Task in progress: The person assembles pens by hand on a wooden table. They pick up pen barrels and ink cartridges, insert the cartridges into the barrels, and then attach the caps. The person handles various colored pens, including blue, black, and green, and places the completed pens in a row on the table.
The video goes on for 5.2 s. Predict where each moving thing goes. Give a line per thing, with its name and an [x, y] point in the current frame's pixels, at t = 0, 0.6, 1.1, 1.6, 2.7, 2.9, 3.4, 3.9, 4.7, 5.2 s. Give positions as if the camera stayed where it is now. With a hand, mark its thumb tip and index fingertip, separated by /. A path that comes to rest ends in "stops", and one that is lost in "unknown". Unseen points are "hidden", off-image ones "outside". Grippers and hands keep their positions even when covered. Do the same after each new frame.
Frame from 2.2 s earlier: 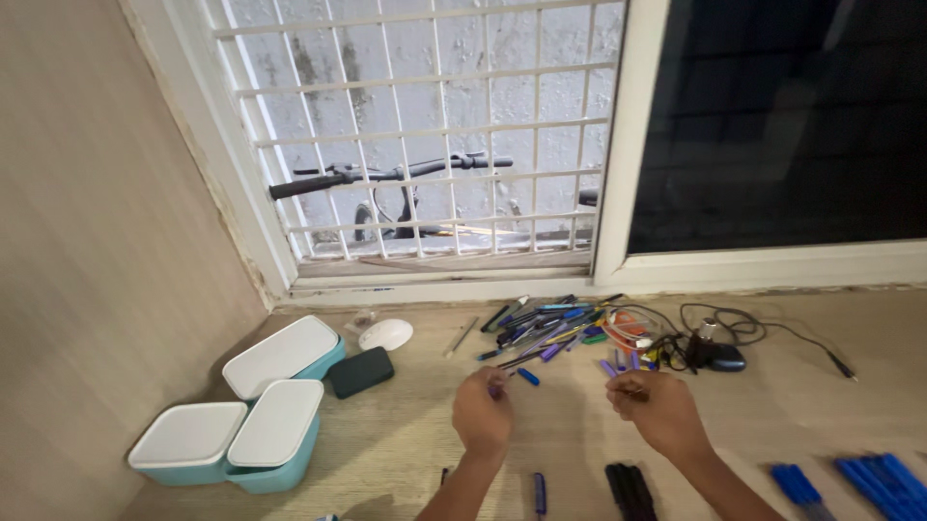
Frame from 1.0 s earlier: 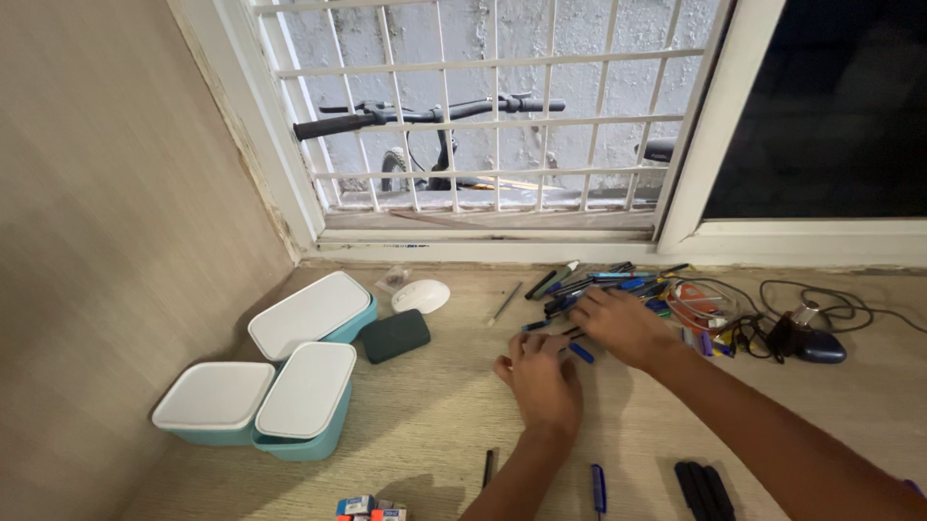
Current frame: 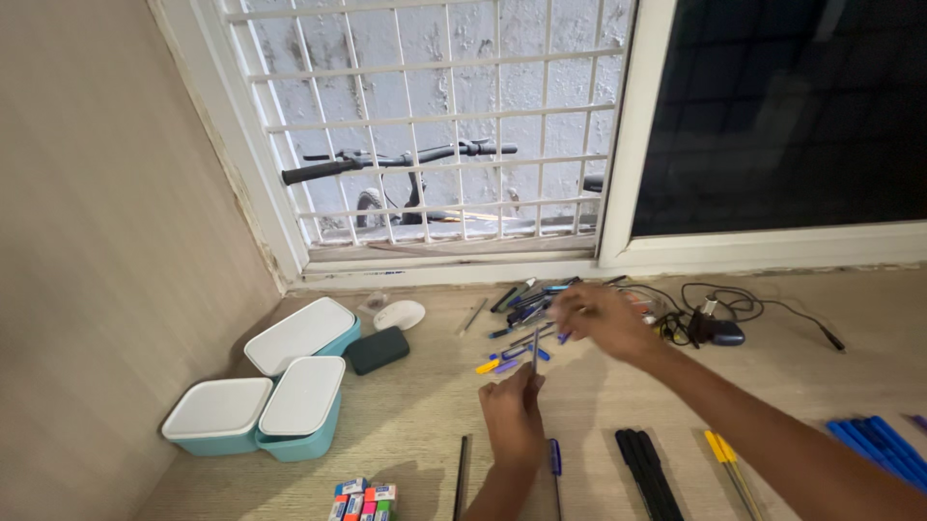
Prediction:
purple pen barrel: [535, 352] [531, 374] [536, 372] [532, 377] [537, 375] [536, 376] [535, 382] [535, 386] [586, 397] [656, 429]
purple pen cap: hidden [615, 344] [608, 345] [596, 355] [548, 324] [545, 333] [538, 350] [536, 362] [593, 349] [636, 399]
left hand: [537, 378]/[535, 369] [539, 396]/[531, 398] [542, 398]/[531, 389] [539, 397]/[531, 390] [536, 401]/[532, 396] [537, 400]/[532, 395] [537, 401]/[532, 393] [531, 402]/[534, 396] [554, 396]/[553, 380] [632, 363]/[630, 371]
right hand: [557, 317]/[557, 314] [619, 344]/[612, 338] [605, 350]/[612, 329] [605, 361]/[593, 347] [545, 335]/[547, 321] [539, 343]/[543, 329] [533, 361]/[539, 344] [536, 391]/[536, 343] [588, 391]/[591, 365] [651, 441]/[643, 428]

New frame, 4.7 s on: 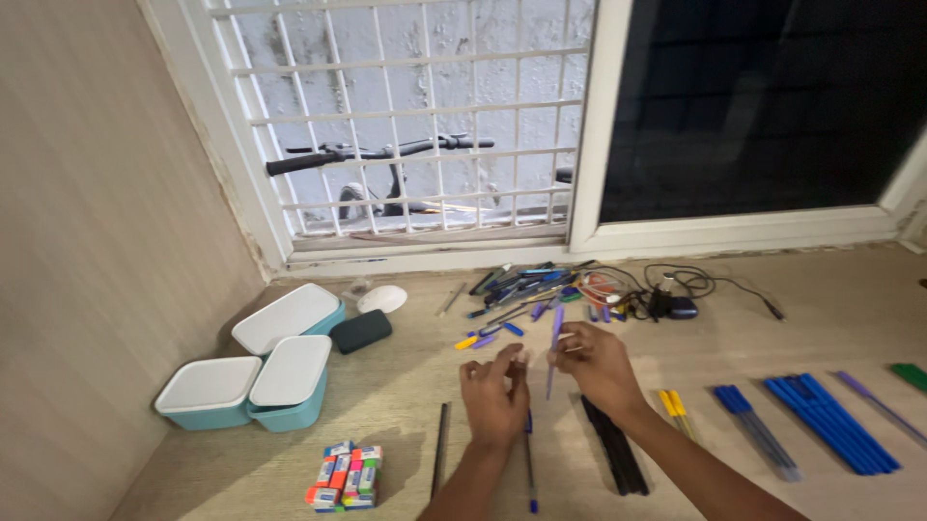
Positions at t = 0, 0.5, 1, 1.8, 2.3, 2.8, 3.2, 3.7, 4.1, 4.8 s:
purple pen barrel: [552, 362] [616, 384] [677, 383] [886, 360] [896, 400] [900, 399] [904, 396] [900, 397] [913, 396] [902, 391]
purple pen cap: [558, 318] [600, 359] [648, 359] [845, 329] [865, 365] [870, 366] [880, 364] [878, 366] [879, 361] [861, 359]
left hand: [522, 360]/[521, 345] [588, 325]/[588, 333] [629, 332]/[627, 346] [807, 322]/[814, 320] [831, 356]/[837, 360] [829, 353]/[837, 355] [848, 349]/[849, 356] [842, 351]/[844, 355] [825, 347]/[835, 344] [652, 322]/[660, 316]
right hand: [553, 356]/[556, 333] [607, 394]/[601, 384] [670, 380]/[666, 372] [923, 392]/[910, 373] outside outside outside outside outside [791, 356]/[805, 364]

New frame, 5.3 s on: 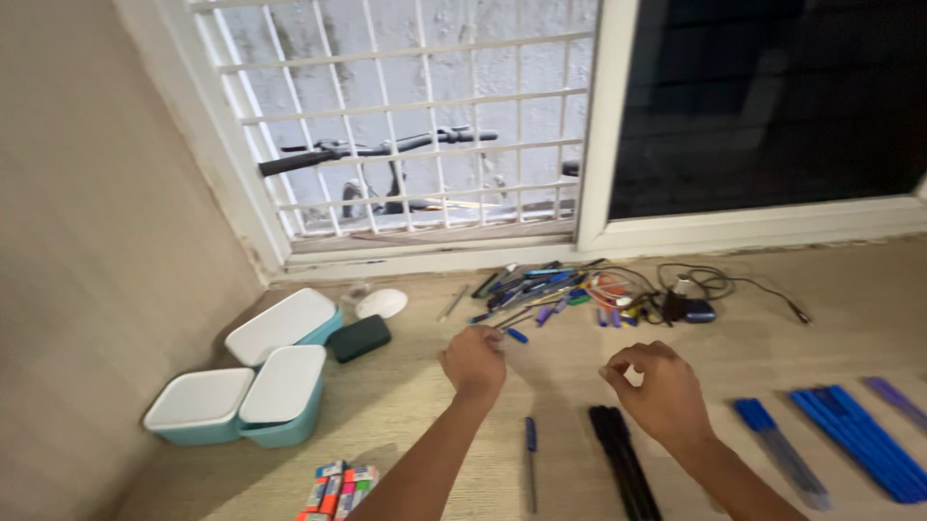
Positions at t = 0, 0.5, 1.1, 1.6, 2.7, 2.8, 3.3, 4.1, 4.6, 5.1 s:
dark striped pencil: hidden hidden hidden hidden hidden hidden [501, 272] [493, 395] [458, 474] [440, 484]
left hand: [492, 349]/[500, 339] [480, 341]/[481, 330] [501, 341]/[504, 323] [493, 315]/[492, 299] [474, 315]/[471, 298] [477, 311]/[475, 294] [491, 307]/[480, 284] [495, 468]/[489, 415] outside/[448, 492] outside/[432, 517]
right hand: [606, 371]/[616, 371] [563, 355]/[565, 350] [558, 338]/[555, 328] [558, 290]/[556, 292] [521, 296]/[507, 285] [512, 287]/[501, 275] [510, 260]/[514, 248] [498, 342]/[492, 322] [462, 421]/[462, 407] [441, 429]/[452, 410]

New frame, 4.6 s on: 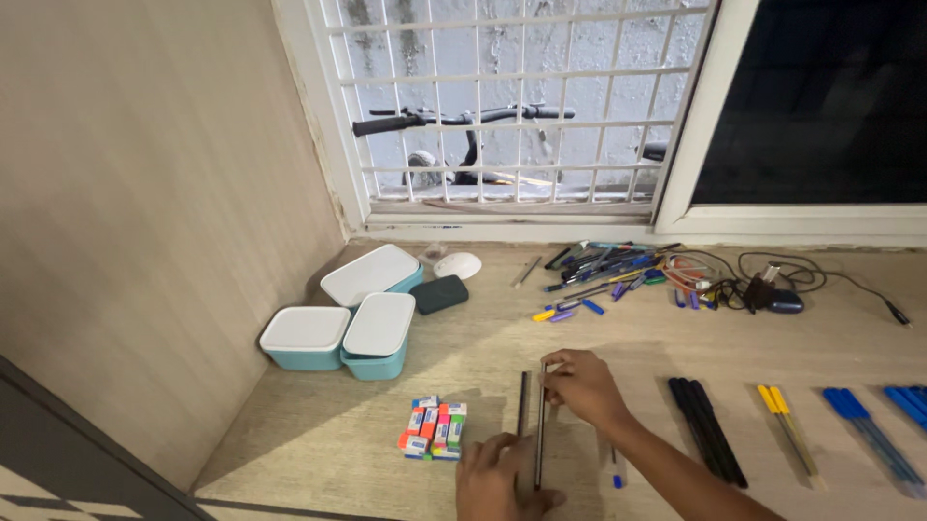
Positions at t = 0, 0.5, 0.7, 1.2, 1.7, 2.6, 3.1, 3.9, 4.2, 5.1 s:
left hand: [553, 504]/[533, 438] [530, 499]/[521, 456] [531, 498]/[521, 451] [537, 495]/[525, 457] [538, 495]/[523, 454] [528, 482]/[522, 437] [567, 361]/[565, 336] [577, 280]/[574, 270] [574, 278]/[566, 269] [569, 271]/[566, 253]
right hand: [544, 377]/[543, 366] [527, 381]/[536, 366] [524, 381]/[532, 368] [522, 381]/[530, 366] [522, 382]/[525, 367] [530, 375]/[538, 356] [622, 328]/[619, 320] [634, 269]/[627, 264] [614, 271]/[595, 261] [615, 234]/[615, 227]

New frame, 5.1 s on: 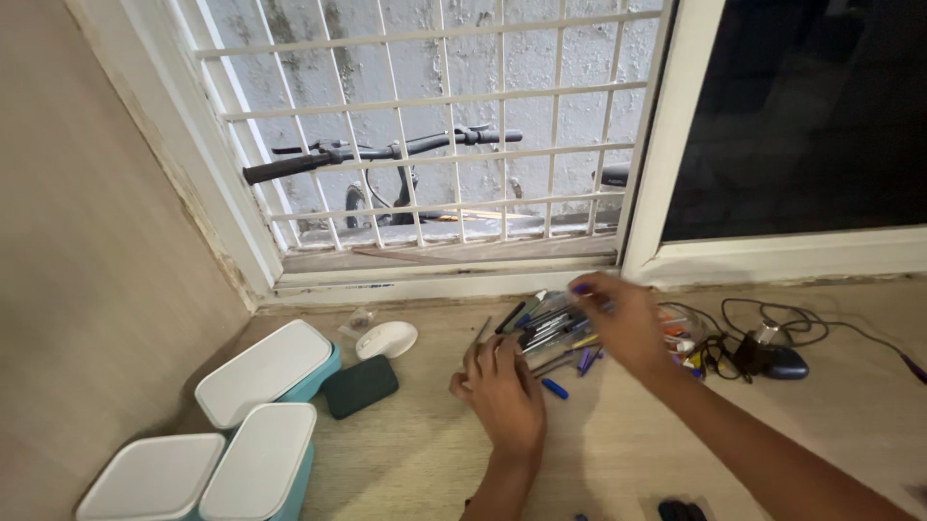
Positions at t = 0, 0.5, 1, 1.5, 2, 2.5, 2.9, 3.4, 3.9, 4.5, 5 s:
clear pen barrel with blue tip: [578, 297] [611, 404] [565, 442] [492, 424] [475, 437] [476, 432] [480, 433] [488, 437] [518, 440] [493, 439] [492, 441]
thin dark ink refill: [553, 366] [553, 366] [553, 366] [553, 366] hidden hidden hidden [637, 336] [614, 384] [600, 420] [618, 404]
left hand: [522, 360]/[516, 336] [557, 433]/[556, 399] [576, 472]/[556, 434] [520, 453]/[507, 420] [494, 445]/[486, 422] [497, 439]/[489, 420] [505, 443]/[495, 420] [526, 452]/[507, 422] [546, 453]/[526, 429] [531, 446]/[507, 425] [530, 449]/[508, 430]
right hand: [579, 301]/[578, 290] [611, 373]/[603, 369] [571, 418]/[566, 399] [629, 408]/[623, 397] [547, 380]/[534, 372] [509, 398]/[490, 391] [513, 397]/[487, 389] [599, 352]/[581, 324] [695, 406]/[685, 393] [676, 449]/[665, 430] [693, 436]/[684, 418]

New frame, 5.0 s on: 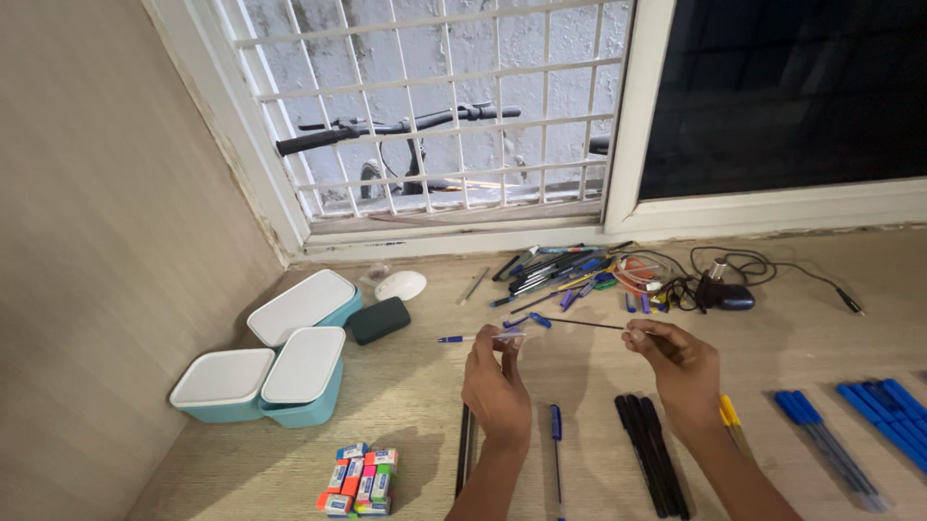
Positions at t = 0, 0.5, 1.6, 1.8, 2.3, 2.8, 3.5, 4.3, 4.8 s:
clear pen barrel with blue tip: [482, 337] [486, 337] [486, 335] [486, 335] [506, 337] [513, 336] [509, 339] [507, 338] [519, 339]
thin dark ink refill: [587, 324] [576, 340] [577, 337] [579, 337] [568, 344] [554, 343] [538, 342] [535, 343] hidden
small blue pen end plug: hidden hidden hidden hidden hidden [597, 349] [567, 345] stops
left hand: [511, 343]/[494, 329] [514, 343]/[498, 327] [513, 345]/[499, 326] [513, 347]/[500, 326] [539, 346]/[527, 333] stops
right hand: [637, 336]/[633, 326] [630, 353]/[627, 339] [630, 350]/[627, 337] [634, 349]/[632, 339] [628, 351]/[624, 347] [607, 357]/[602, 348] [575, 352]/[572, 340] [569, 353]/[569, 343] [570, 347]/[568, 359]

